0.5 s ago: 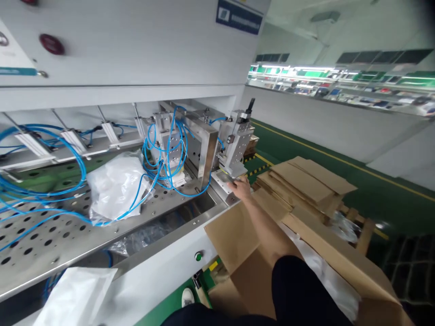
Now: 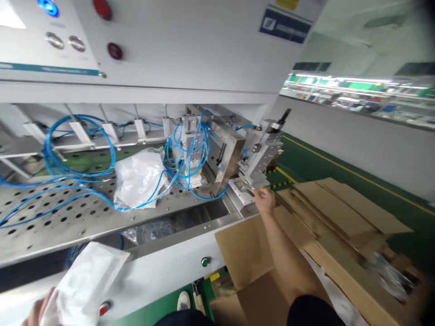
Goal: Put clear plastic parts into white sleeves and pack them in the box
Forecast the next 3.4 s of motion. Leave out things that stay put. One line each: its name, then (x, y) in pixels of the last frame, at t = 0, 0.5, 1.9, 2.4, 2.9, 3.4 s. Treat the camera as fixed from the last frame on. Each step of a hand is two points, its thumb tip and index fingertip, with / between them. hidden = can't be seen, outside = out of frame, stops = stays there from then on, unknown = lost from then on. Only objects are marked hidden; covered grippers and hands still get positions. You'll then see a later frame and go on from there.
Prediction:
white sleeve: hidden (92, 275) (75, 294) (98, 289) (111, 287) (119, 267)
clear plastic part: (252, 188) hidden (72, 311) (107, 296) (113, 298) (133, 274)

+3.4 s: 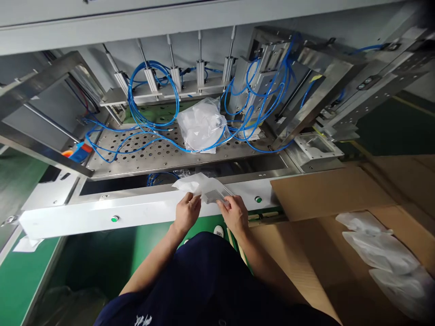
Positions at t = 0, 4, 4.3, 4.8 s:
white sleeve: (203, 187) (275, 219) (307, 251) (372, 251)
left hand: (198, 200)/(201, 196) (269, 209)/(264, 202) (302, 234)/(300, 225) (304, 214)/(297, 207)
right hand: (220, 199)/(222, 200) (314, 231)/(305, 229) (349, 250)/(321, 244) (382, 248)/(388, 253)

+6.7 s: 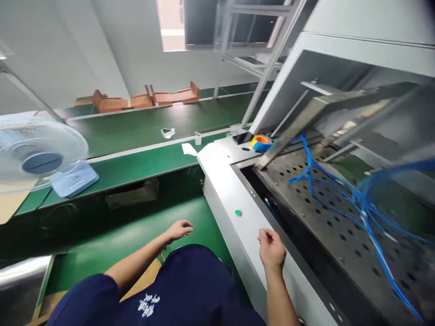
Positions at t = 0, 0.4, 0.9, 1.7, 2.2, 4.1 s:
white sleeve: (168, 133) (168, 133) (168, 133) (175, 131) (169, 133) outside
clear plastic part: (167, 131) (167, 131) (167, 131) (174, 129) (168, 130) outside
left hand: (187, 224)/(187, 224) (163, 215)/(161, 220) (171, 170)/(169, 171) (176, 133)/(174, 129) (170, 134)/(167, 134) outside
right hand: (260, 228)/(262, 231) (201, 174)/(203, 179) (190, 145)/(192, 150) (191, 150)/(193, 159) (190, 152)/(190, 159) outside

